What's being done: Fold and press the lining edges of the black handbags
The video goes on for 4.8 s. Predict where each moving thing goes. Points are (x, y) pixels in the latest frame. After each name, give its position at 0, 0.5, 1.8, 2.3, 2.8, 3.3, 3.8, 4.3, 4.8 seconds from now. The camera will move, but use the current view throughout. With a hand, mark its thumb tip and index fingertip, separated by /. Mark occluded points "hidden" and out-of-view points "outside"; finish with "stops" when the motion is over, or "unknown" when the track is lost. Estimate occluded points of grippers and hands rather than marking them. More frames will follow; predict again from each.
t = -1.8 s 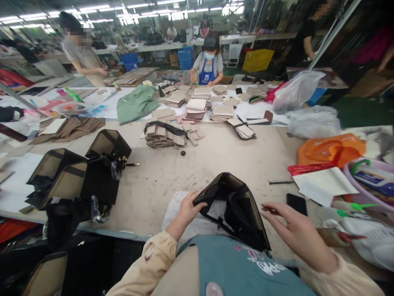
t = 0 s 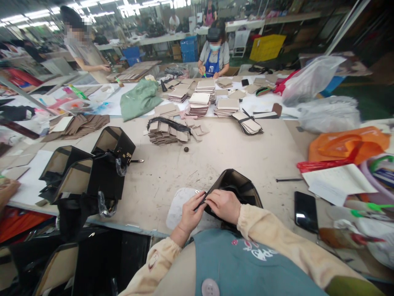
left hand: (204, 204)/(207, 196) (205, 205)/(207, 197) (206, 199)/(209, 196) (206, 199)/(208, 197) (205, 200)/(209, 194) (211, 198)/(211, 193) (209, 195)/(210, 194) (209, 193)/(209, 194) (207, 192)/(207, 193)
right hand: (208, 200)/(206, 201) (207, 199)/(209, 198) (213, 191)/(214, 193) (212, 191)/(214, 193) (213, 191)/(215, 193) (213, 190)/(215, 192) (219, 187)/(219, 188) (218, 184)/(219, 185) (217, 182)/(218, 185)

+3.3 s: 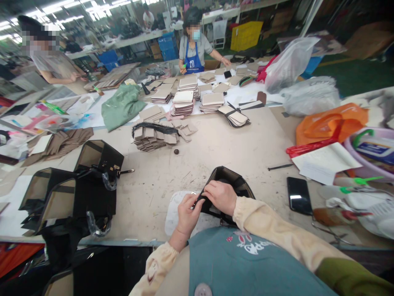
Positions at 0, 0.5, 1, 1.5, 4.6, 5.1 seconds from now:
right hand: (204, 192)/(207, 193) (209, 188)/(210, 189) (208, 185)/(210, 186) (207, 183)/(209, 185) unknown

